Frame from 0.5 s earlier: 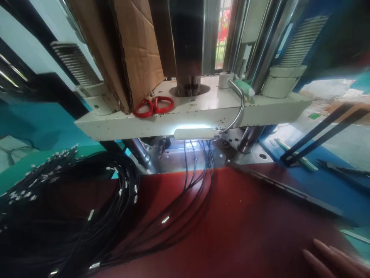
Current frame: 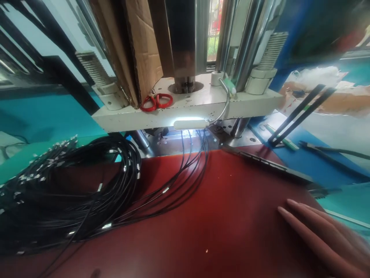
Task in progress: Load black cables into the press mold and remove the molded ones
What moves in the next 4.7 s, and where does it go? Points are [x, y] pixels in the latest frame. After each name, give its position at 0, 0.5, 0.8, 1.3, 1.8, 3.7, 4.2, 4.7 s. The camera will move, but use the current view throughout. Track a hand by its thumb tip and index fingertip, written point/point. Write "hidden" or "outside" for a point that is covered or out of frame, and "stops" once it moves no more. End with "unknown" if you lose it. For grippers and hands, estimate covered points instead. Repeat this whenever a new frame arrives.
small bunch of black cables: [182, 181] [184, 170] [189, 169] [193, 164] [194, 162] hidden [193, 161] [192, 161]

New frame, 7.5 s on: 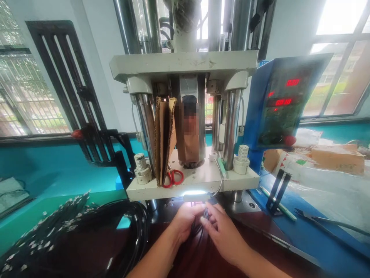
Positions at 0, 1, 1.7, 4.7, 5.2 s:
metal bar with plastic runner: hidden hidden hidden [213, 246] [205, 250]
right hand: [205, 219]/[201, 208] [205, 219]/[201, 205] [205, 220]/[201, 206] [238, 243]/[239, 254] [222, 270]/[213, 252]

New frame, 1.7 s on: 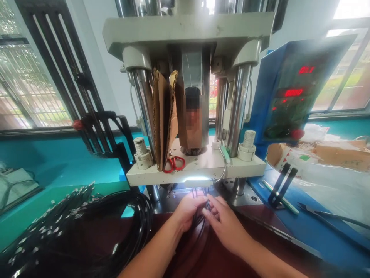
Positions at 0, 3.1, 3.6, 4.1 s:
small bunch of black cables: [199, 225] hidden hidden [63, 220]
metal bar with plastic runner: hidden [214, 235] [205, 239] [211, 239]
right hand: [206, 211]/[203, 198] [239, 234]/[239, 244] [223, 258]/[214, 242] [186, 174]/[187, 169]

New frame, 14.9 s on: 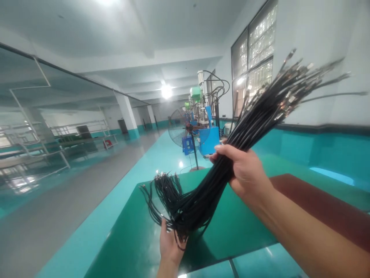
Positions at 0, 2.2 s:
left hand: [167, 214]/[184, 212] [174, 205]/[179, 221]
right hand: [218, 145]/[225, 144] [226, 147]/[230, 148]

